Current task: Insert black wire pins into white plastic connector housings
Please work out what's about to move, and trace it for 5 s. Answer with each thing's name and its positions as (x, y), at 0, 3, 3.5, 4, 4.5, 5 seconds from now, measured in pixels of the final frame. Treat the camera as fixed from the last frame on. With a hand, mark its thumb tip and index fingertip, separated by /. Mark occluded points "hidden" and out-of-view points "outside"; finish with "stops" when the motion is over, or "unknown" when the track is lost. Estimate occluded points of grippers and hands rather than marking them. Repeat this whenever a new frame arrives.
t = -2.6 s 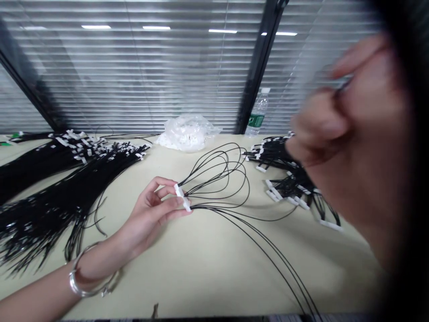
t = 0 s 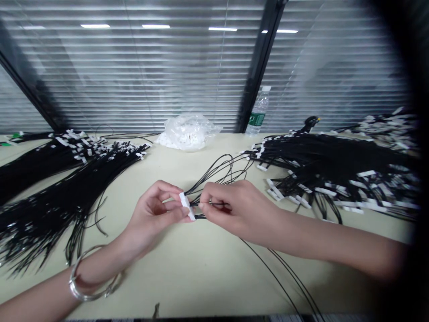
looped black wire harness with white connectors: (198, 190) (204, 200) (210, 195) (222, 173) (220, 183) (223, 188)
left hand: (188, 211)/(181, 196) (185, 207)/(188, 202) (192, 199)/(186, 191) (205, 183)/(201, 174) (210, 192)/(206, 182) (211, 198)/(214, 183)

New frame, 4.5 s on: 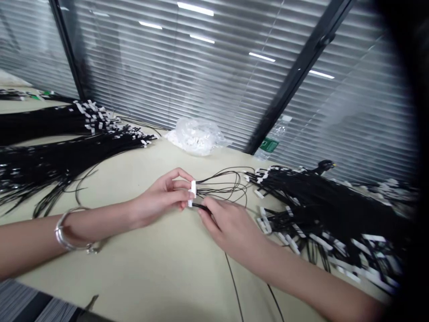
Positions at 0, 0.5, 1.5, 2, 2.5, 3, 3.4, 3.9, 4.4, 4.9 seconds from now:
looped black wire harness with white connectors: (209, 191) (211, 197) (207, 197) (207, 198) (206, 200) (206, 199) (206, 200) (205, 199) (208, 201) (214, 204)
left hand: (196, 196)/(196, 185) (195, 202)/(204, 189) (193, 194)/(194, 187) (189, 198)/(192, 193) (191, 198)/(194, 192) (189, 199)/(192, 193) (190, 202)/(193, 198) (192, 201)/(197, 198) (196, 209)/(198, 204) (196, 215)/(193, 208)
right hand: (203, 211)/(206, 215) (202, 214)/(199, 219) (200, 214)/(197, 217) (200, 214)/(196, 217) (201, 216)/(199, 222) (201, 214)/(197, 219) (200, 216)/(197, 220) (204, 215)/(198, 222) (209, 220)/(207, 233) (216, 227)/(212, 236)

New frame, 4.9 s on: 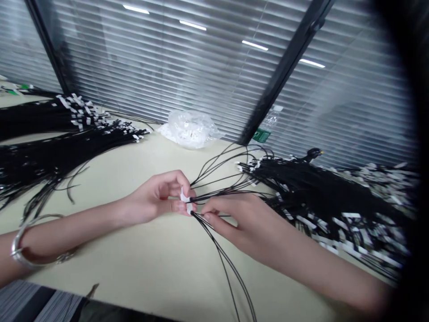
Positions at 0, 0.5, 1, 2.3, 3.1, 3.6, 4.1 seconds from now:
looped black wire harness with white connectors: (206, 194) (207, 197) (203, 191) (204, 192) (204, 185) (205, 193) (205, 194)
left hand: (190, 206)/(186, 198) (190, 213)/(184, 200) (187, 205)/(182, 196) (188, 203)/(183, 194) (188, 198)/(184, 188) (191, 209)/(186, 196) (191, 209)/(186, 197)
right hand: (209, 215)/(206, 224) (228, 217)/(228, 224) unknown

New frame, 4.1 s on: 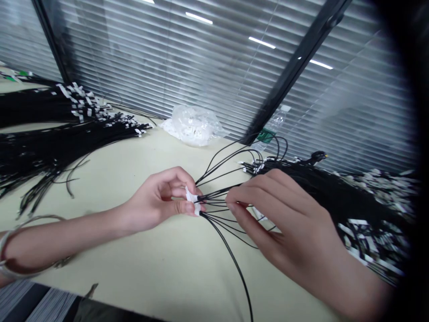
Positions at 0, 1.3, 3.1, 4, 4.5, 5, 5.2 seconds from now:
looped black wire harness with white connectors: (213, 193) (207, 205) (213, 185) (215, 191) stops
left hand: (197, 208)/(192, 195) (201, 216)/(197, 204) (197, 199)/(189, 188) (197, 206)/(190, 193) (199, 209)/(193, 197) stops
right hand: (236, 207)/(227, 208) (221, 220)/(210, 219) (260, 215)/(249, 216) (234, 207)/(227, 207) (232, 210)/(228, 212) (234, 208)/(225, 208) (239, 207)/(222, 208)

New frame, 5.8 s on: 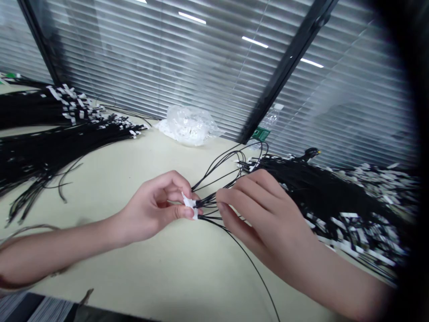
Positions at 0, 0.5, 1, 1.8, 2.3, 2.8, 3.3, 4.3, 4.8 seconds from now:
looped black wire harness with white connectors: (210, 196) (208, 200) (203, 203) (207, 174) (205, 170) (207, 172) (211, 177) (207, 173) (205, 175)
left hand: (195, 211)/(188, 200) (195, 213)/(187, 202) (195, 215)/(189, 207) (187, 188)/(178, 181) (185, 185)/(175, 177) (188, 186)/(176, 180) (189, 190)/(180, 179) (182, 188)/(182, 171) (185, 190)/(181, 178)
right hand: (227, 207)/(217, 207) (220, 209)/(216, 214) (213, 217)/(207, 218) (265, 210)/(245, 222) (224, 216)/(222, 221) (230, 202)/(228, 210) (223, 237)/(219, 249) (238, 222)/(214, 220) unknown

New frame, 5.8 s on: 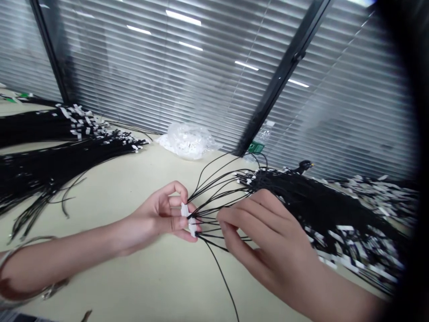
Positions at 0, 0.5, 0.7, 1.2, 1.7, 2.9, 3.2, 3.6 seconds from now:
looped black wire harness with white connectors: (208, 207) (208, 208) (208, 210) (205, 217) (205, 218) (204, 218) (203, 221) (203, 222)
left hand: (192, 223)/(184, 205) (192, 223)/(185, 205) (193, 226)/(187, 207) (194, 229)/(188, 211) (194, 232)/(189, 213) stops
right hand: (226, 225)/(219, 226) (225, 225)/(219, 223) (223, 224)/(219, 223) (219, 230)/(211, 226) (221, 231)/(212, 233) (220, 232)/(211, 232) (216, 234)/(210, 233) (214, 234)/(210, 235)

